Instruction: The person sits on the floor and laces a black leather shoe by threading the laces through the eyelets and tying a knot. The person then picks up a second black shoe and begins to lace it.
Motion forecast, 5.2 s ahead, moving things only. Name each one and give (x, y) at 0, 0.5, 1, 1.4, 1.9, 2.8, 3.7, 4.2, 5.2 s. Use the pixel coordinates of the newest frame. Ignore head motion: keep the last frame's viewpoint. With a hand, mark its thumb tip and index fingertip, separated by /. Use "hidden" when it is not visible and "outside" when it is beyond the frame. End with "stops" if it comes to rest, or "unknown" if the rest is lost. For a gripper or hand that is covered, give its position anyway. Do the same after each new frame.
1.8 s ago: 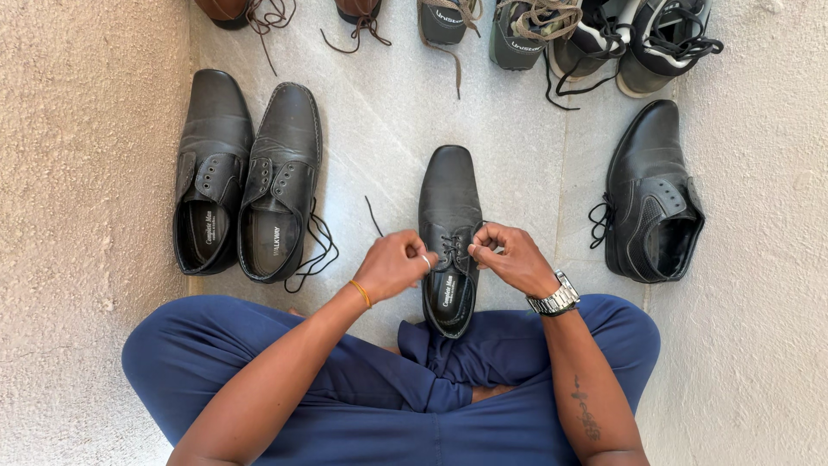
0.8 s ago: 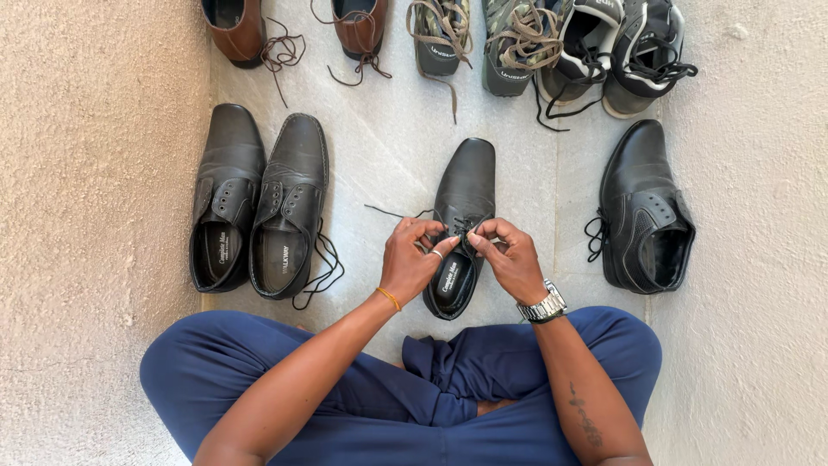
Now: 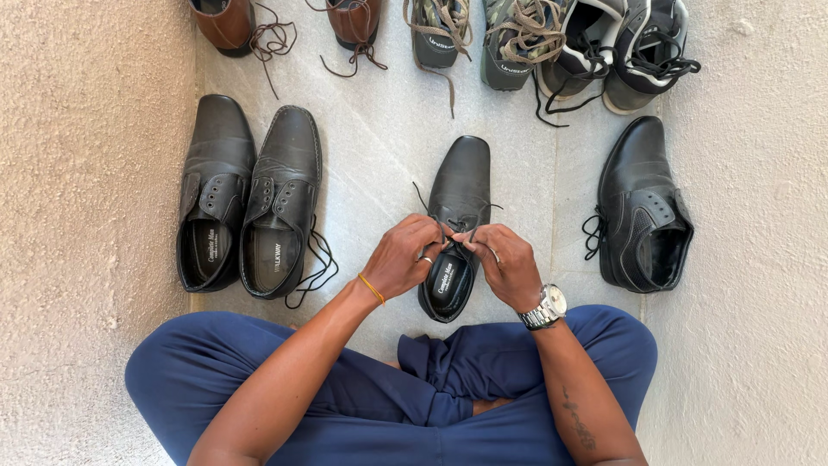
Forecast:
black shoelace: (457, 232) (456, 235) (456, 241) (456, 235) (453, 232) (476, 245) (451, 239) stops
left hand: (440, 246)/(437, 246) (437, 248)/(436, 243) (429, 262)/(443, 254) (447, 270)/(451, 268) (443, 262)/(450, 259) (448, 256)/(446, 243) (426, 236)/(439, 219) (439, 247)/(443, 239) (452, 254)/(449, 248)
right hand: (470, 243)/(472, 242) (471, 238)/(469, 235) (468, 241)/(468, 244) (467, 240)/(466, 239) (465, 237)/(465, 236) (559, 191)/(541, 214) (516, 200)/(523, 189) (469, 250)/(473, 243) (463, 233)/(463, 233)

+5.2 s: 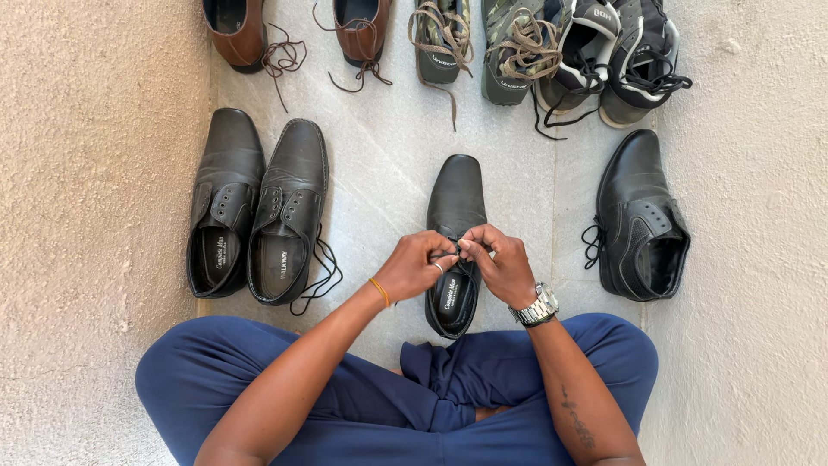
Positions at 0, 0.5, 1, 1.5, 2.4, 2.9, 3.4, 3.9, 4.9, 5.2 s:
black leather shoe: (455, 242) (451, 243) (453, 240) (453, 243) (444, 237) (437, 234) (440, 241) stops
left hand: (453, 261)/(451, 256) (447, 258)/(440, 256) (435, 260)/(449, 242) (437, 262)/(447, 249) (438, 252)/(440, 256) (441, 254)/(438, 257) (447, 259)/(442, 261) (446, 259)/(439, 264) (445, 259)/(437, 266) (436, 262)/(429, 266)
right hand: (464, 241)/(464, 242) (457, 244)/(460, 243) (455, 247)/(461, 244) (459, 253)/(458, 245) (449, 259)/(453, 252) (447, 258)/(455, 252) (451, 264)/(458, 262) (469, 277)/(478, 283) (462, 260)/(467, 256) (466, 261)/(471, 258)

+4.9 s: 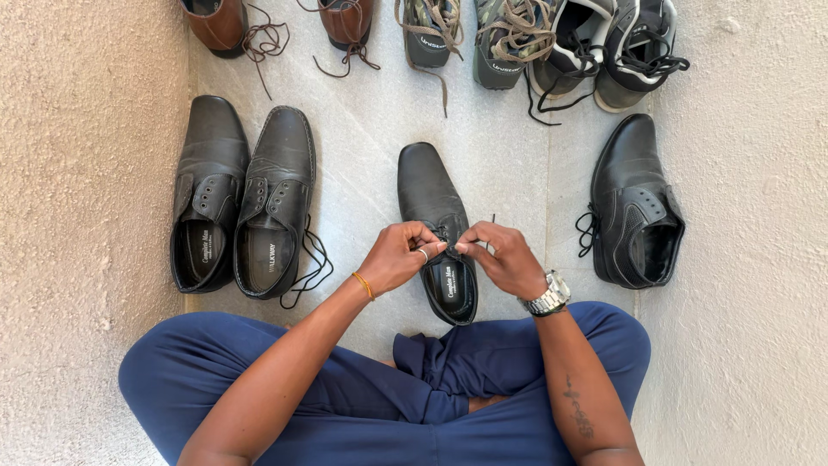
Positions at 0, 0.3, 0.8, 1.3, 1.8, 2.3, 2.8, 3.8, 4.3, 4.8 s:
left hand: (442, 247)/(434, 254) (433, 250)/(426, 254) (431, 252)/(419, 258) (436, 258)/(416, 232) (426, 240)/(421, 242) (421, 243)/(417, 243) (438, 238)/(444, 241) (444, 249)/(442, 242) (443, 250)/(444, 238) (439, 257)/(446, 242)
right hand: (459, 248)/(464, 244) (463, 249)/(469, 245) (467, 250)/(471, 249) (467, 250)/(477, 252) (471, 254)/(481, 254) (473, 255)/(482, 254) (463, 263)/(465, 257) (449, 233)/(448, 231) stops

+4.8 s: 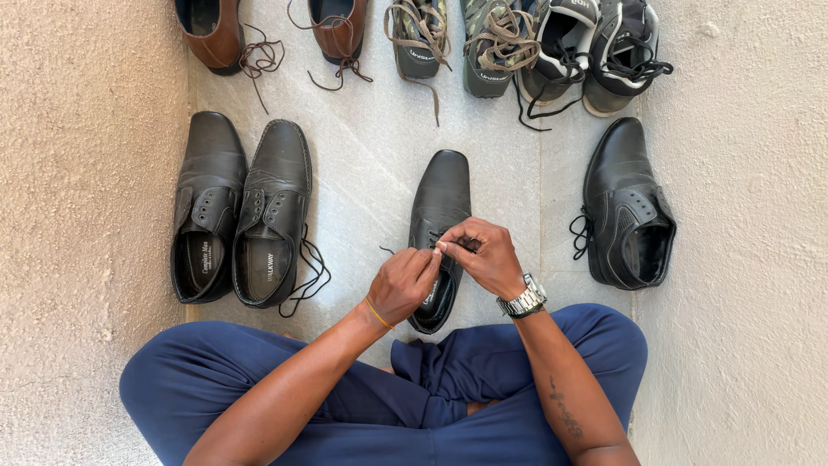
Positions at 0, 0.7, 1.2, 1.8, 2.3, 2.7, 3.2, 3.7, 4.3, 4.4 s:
black shoelace: (435, 242) (441, 248) (441, 249) (444, 256) (444, 257) (446, 254) (441, 255) (449, 269) (458, 267) (461, 267)
left hand: (433, 265)/(439, 250) (438, 256)/(441, 259) (438, 259)/(439, 264) (431, 260)/(427, 263) (433, 261)/(426, 264) (432, 260)/(424, 264) (411, 272)/(402, 272) (454, 355)/(447, 356) (460, 267)/(460, 251) (462, 260)/(460, 252)
right hand: (443, 246)/(444, 242) (443, 263)/(448, 256) (445, 268)/(449, 258) (460, 266)/(460, 264) (467, 254)/(469, 246) (470, 251)/(482, 245) (489, 238)/(491, 230) (447, 295)/(457, 304) (452, 299)/(459, 300) (453, 298)/(459, 298)

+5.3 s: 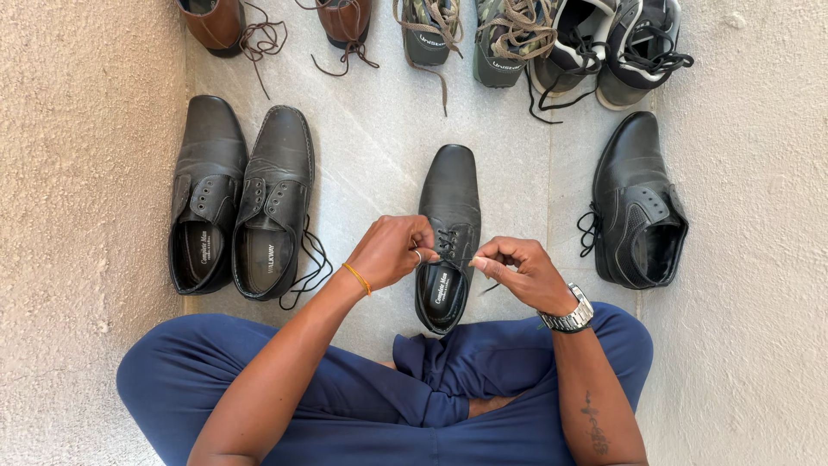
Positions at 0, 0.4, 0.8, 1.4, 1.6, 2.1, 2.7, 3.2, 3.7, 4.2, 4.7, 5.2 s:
left hand: (435, 257)/(425, 252) (441, 252)/(448, 262) (446, 265)/(439, 261) (433, 261)/(446, 243) (435, 261)/(447, 244) (442, 264)/(440, 256) (447, 259)/(446, 264) (434, 254)/(430, 257) (434, 256)/(430, 259) (431, 254)/(423, 261) (429, 250)/(419, 259) (421, 252)/(412, 225)
right hand: (478, 265)/(476, 265) (456, 286)/(455, 283) (455, 241)/(452, 241) (453, 245)/(451, 244) (453, 247)/(452, 245) (454, 240)/(456, 237) (447, 270)/(456, 261) (465, 271)/(474, 268) (475, 263)/(474, 267) (480, 259)/(484, 268) (481, 260)/(483, 264) (492, 247)/(492, 237)

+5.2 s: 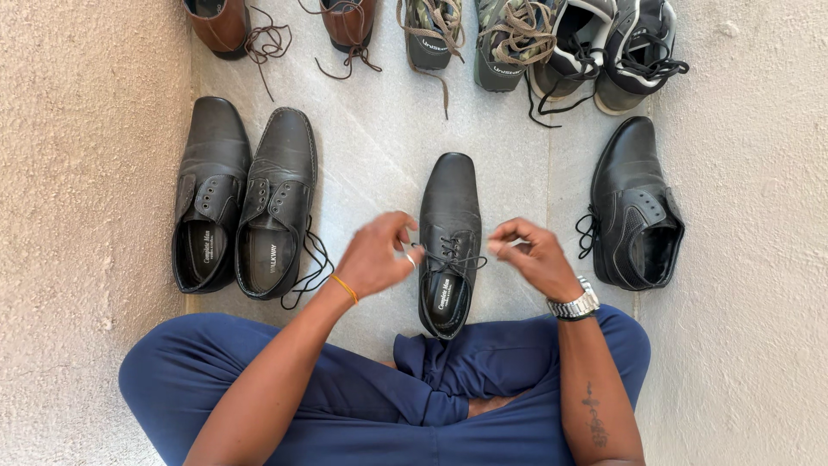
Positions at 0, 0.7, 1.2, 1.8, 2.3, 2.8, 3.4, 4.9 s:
black leather shoe: (449, 242) (451, 235) (452, 226) (450, 235) (453, 227) (455, 221) (459, 220) (451, 193)
black leather shoe: (635, 206) (635, 206) (635, 206) (635, 206) (635, 206) (635, 206) (635, 206) (637, 189)
left hand: (421, 254)/(412, 228) (437, 274)/(411, 227) (423, 264)/(415, 213) (430, 268)/(421, 237) (433, 251)/(421, 230) (426, 252)/(429, 235) (434, 252)/(430, 228) (429, 236)/(415, 205)
right hand: (491, 249)/(492, 240) (495, 233)/(497, 247) (473, 265)/(484, 248) (452, 271)/(490, 233) (457, 260)/(486, 229) (467, 252)/(476, 240) (470, 250)/(484, 238) (656, 236)/(675, 238)

